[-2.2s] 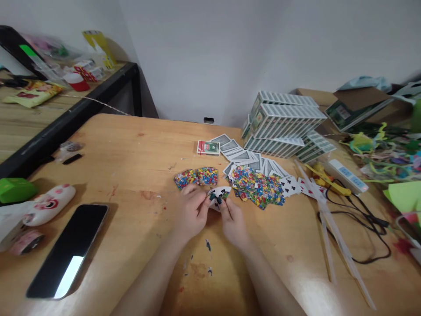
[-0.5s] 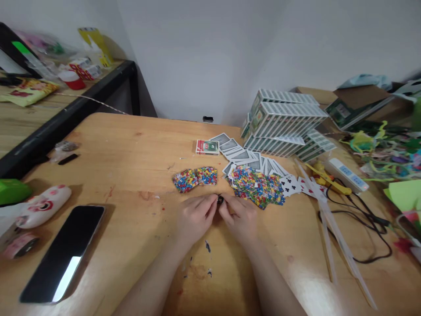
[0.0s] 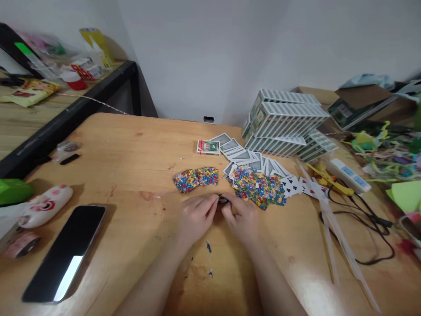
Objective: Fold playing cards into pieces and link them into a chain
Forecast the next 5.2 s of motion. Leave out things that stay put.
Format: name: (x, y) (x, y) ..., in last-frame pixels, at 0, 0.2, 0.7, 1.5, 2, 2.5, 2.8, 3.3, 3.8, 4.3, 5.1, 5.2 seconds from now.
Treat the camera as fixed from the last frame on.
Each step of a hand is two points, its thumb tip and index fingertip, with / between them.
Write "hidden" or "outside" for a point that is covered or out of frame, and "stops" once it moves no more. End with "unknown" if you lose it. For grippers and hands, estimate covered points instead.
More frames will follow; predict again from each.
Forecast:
nine of spades playing card with colorful back: (221, 202) (222, 202) (222, 200) (221, 200) (220, 200) (221, 201) (221, 200) (220, 200) (215, 207) (215, 213) (216, 192) (217, 194)
left hand: (214, 204)/(220, 200) (214, 204)/(220, 199) (217, 201)/(221, 197) (212, 205)/(220, 197) (210, 207)/(223, 198) (215, 201)/(218, 199) (212, 203)/(219, 197) (210, 201)/(215, 198) (208, 199)/(211, 202) (207, 198)/(209, 200) (206, 190)/(209, 187) (209, 193)/(211, 191)
right hand: (228, 205)/(220, 197) (230, 207)/(221, 197) (230, 200)/(222, 198) (233, 201)/(225, 199) (232, 201)/(225, 198) (229, 201)/(223, 199) (231, 200)/(224, 198) (230, 201)/(223, 197) (220, 205)/(215, 204) (224, 209)/(213, 202) (226, 195)/(224, 194) (224, 196)/(224, 197)

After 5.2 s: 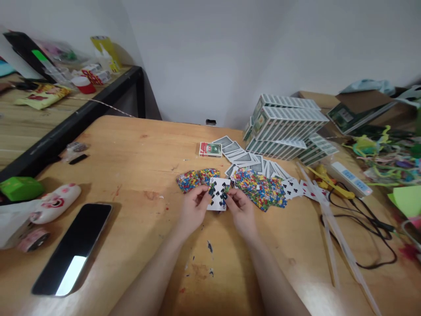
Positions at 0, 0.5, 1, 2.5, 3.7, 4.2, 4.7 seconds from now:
nine of spades playing card with colorful back: (218, 194) (218, 197) (216, 199) (216, 203) (218, 202) (221, 200) (222, 201)
left hand: (210, 193)/(212, 192) (208, 198)/(219, 192) (212, 193)/(210, 189) (209, 196)/(211, 194) (213, 205)/(220, 197) (214, 208)/(223, 195) (215, 210)/(223, 197)
right hand: (225, 196)/(225, 197) (221, 201)/(223, 189) (228, 198)/(225, 198) unknown

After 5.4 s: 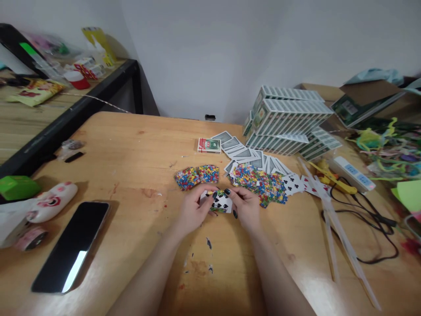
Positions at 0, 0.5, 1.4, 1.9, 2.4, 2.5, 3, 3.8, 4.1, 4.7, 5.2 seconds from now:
left hand: (214, 198)/(217, 189) (211, 191)/(208, 187) (212, 195)/(213, 191) (208, 193)/(210, 188) (214, 196)/(212, 181) (220, 203)/(216, 179) (223, 212)/(216, 178) (209, 190)/(209, 184) (209, 191)/(210, 187) stops
right hand: (228, 190)/(227, 194) (226, 190)/(225, 190) (225, 192)/(225, 196) (226, 194)/(221, 191) (226, 193)/(222, 187) (228, 192)/(225, 184) (232, 190)/(229, 181) (227, 192)/(225, 186) (226, 192)/(225, 187) stops

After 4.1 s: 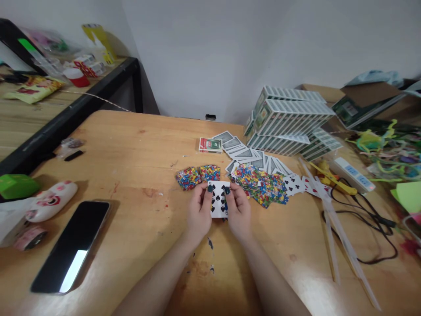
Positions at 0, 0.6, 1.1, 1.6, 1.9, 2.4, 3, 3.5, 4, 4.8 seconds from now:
nine of spades playing card with colorful back: (219, 199) (219, 200) (219, 202) (220, 203) (219, 205) (221, 205) (222, 211) (216, 219) (202, 225) (210, 203)
left hand: (211, 191)/(212, 187) (210, 191)/(212, 188) (211, 193)/(214, 187) (211, 193)/(215, 188) (211, 194)/(215, 189) (212, 195)/(215, 192) (210, 197)/(216, 196) (207, 200)/(211, 202) (205, 200)/(206, 205) (216, 195)/(216, 194)
right hand: (228, 192)/(226, 187) (228, 192)/(226, 189) (229, 194)/(227, 191) (231, 195)/(228, 191) (230, 197)/(227, 194) (230, 196)/(229, 194) (228, 198)/(227, 196) (220, 197)/(217, 205) (213, 208)/(209, 218) (213, 201)/(208, 205)

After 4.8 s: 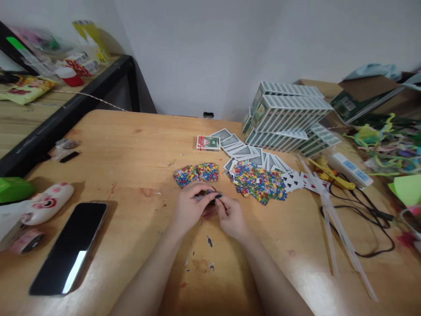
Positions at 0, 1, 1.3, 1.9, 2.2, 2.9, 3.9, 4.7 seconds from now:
nine of spades playing card with colorful back: (208, 201) (216, 205) (215, 212) (210, 201) (219, 192) (219, 191) (219, 192) (213, 185)
left hand: (214, 193)/(215, 192) (213, 193)/(215, 196) (214, 192)/(214, 197) (201, 185)/(204, 187) (213, 195)/(217, 191) (210, 198)/(218, 189) (209, 200)/(219, 188) (205, 183)/(205, 184)
right hand: (211, 200)/(207, 203) (217, 197)/(214, 204) (218, 204)/(209, 205) (215, 202)/(208, 194) (226, 196)/(221, 191) (227, 195)/(220, 189) (227, 197)/(219, 188) (226, 190)/(224, 188)

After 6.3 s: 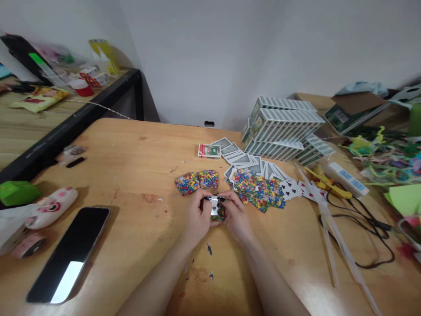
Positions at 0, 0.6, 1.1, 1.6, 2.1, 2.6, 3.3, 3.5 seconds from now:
nine of spades playing card with colorful back: (216, 209) (214, 212) (213, 219) (215, 204) stops
left hand: (209, 202)/(212, 200) (205, 203)/(212, 204) (208, 206)/(214, 211) (213, 195)/(217, 192) (211, 193)/(216, 192) (211, 192)/(217, 194) (215, 198)/(219, 195) (214, 197)/(220, 197)
right hand: (223, 201)/(221, 198) (224, 196)/(221, 197) (220, 210)/(216, 212) (220, 200)/(214, 196) (218, 202)/(215, 197) (221, 201)/(215, 201) (219, 202)/(212, 209) (217, 204)/(212, 213)

